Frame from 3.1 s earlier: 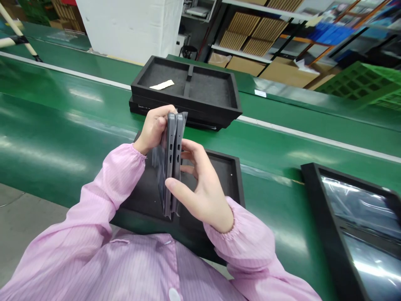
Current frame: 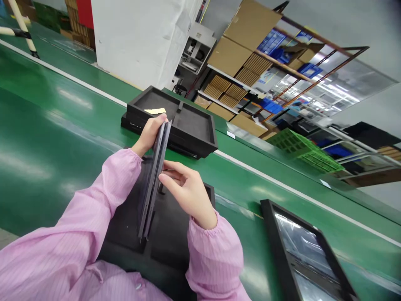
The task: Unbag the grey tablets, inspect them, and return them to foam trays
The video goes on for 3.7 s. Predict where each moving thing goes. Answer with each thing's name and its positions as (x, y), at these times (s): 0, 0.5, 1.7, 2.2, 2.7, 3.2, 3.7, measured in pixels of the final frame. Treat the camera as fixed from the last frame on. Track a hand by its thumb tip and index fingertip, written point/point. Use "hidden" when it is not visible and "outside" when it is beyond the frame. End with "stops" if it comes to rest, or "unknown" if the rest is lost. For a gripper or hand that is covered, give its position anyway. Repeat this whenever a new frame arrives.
grey tablet: (158, 180) (159, 178) (165, 185) (183, 190) (183, 166) (178, 178) (176, 173)
grey tablet: (149, 180) (151, 179) (155, 186) (165, 193) (173, 167) (168, 178) (168, 172)
left hand: (165, 111)/(164, 133) (169, 111)/(173, 135) (180, 118)/(171, 138) (164, 122)/(167, 123) unknown
right hand: (158, 176)/(156, 163) (163, 172)/(157, 160) (171, 181)/(164, 161) (174, 180)/(174, 168) (162, 200)/(168, 158) (176, 186)/(173, 154) (180, 177)/(172, 152)

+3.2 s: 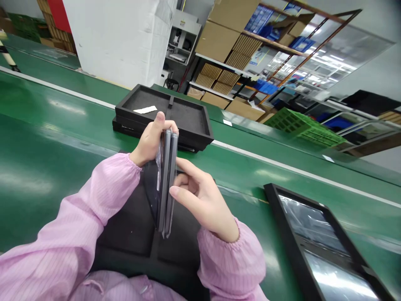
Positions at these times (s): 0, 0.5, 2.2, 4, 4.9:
grey tablet: (170, 180) (168, 174) (153, 182) (157, 170) (164, 194)
grey tablet: (160, 181) (159, 174) (145, 183) (149, 171) (156, 195)
left hand: (162, 106)/(173, 142) (160, 101)/(170, 137) (147, 119)/(152, 136) (148, 102)/(155, 130) (168, 181)/(181, 139)
right hand: (168, 188)/(163, 154) (172, 178)/(162, 153) (143, 226)/(149, 185) (161, 199)/(160, 205) (167, 176)/(182, 136)

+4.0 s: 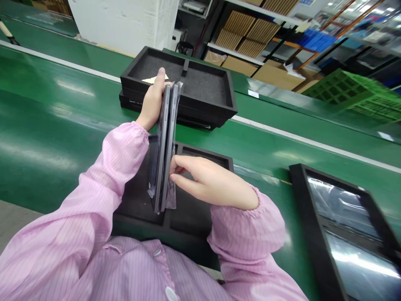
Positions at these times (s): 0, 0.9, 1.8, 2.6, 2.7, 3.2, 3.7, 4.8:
grey tablet: (169, 146) (180, 171) (181, 180) (180, 193) (175, 196) (144, 147) (166, 146) (166, 145)
grey tablet: (160, 147) (169, 171) (169, 180) (167, 191) (161, 193) (119, 147) (138, 133) (139, 128)
clear plastic film: hidden hidden hidden hidden hidden (146, 148) (167, 147) (105, 173)
left hand: (156, 60)/(166, 100) (184, 155)/(201, 103) (189, 167)/(207, 116) (202, 166)/(209, 134) (190, 164)/(199, 132) (120, 114)/(144, 128) (154, 174)/(159, 158) (152, 171)/(152, 161)
right hand: (174, 176)/(173, 182) (182, 151)/(202, 100) (184, 156)/(197, 117) (192, 158)/(210, 132) (204, 152)/(207, 127) (163, 134)/(155, 139) (188, 143)/(188, 140) (111, 199)/(116, 209)

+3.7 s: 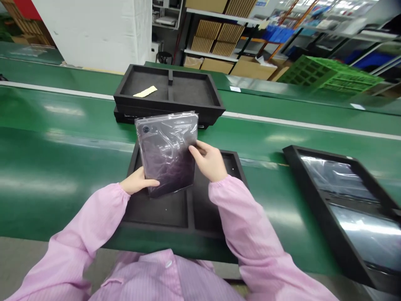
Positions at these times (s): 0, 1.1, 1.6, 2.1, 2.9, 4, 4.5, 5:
grey tablet: (169, 154) (167, 152) (161, 146) (162, 152) (164, 161) (238, 182) (222, 178) (222, 172)
grey tablet: (140, 146) (139, 141) hidden hidden (140, 163) (155, 162) (162, 164) (169, 165)
clear plastic film: (169, 154) (115, 190) (110, 187) (143, 150) (164, 161) (238, 182) (222, 178) (222, 172)
clear plastic film: hidden hidden hidden hidden hidden (155, 162) (162, 164) (169, 165)
left hand: (162, 182)/(163, 166) (159, 180)/(157, 170) (149, 174)/(148, 177) unknown
right hand: (188, 147)/(187, 144) (126, 215)/(131, 224) (119, 217)/(123, 219) (151, 185)/(155, 186) (177, 177)/(178, 173) (252, 183)/(261, 186) (212, 192)/(211, 183) (200, 168)/(198, 171)

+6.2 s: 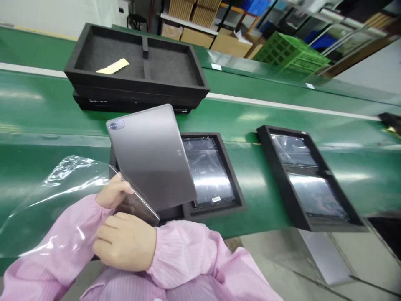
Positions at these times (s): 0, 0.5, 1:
grey tablet: (152, 159) (147, 159) (161, 163)
clear plastic film: (72, 205) (146, 152) (161, 161)
left hand: (131, 190)/(134, 176) (131, 188)/(133, 177) (137, 189)/(143, 178)
right hand: (95, 240)/(106, 248) (179, 165)/(183, 160) (185, 193)/(181, 187)

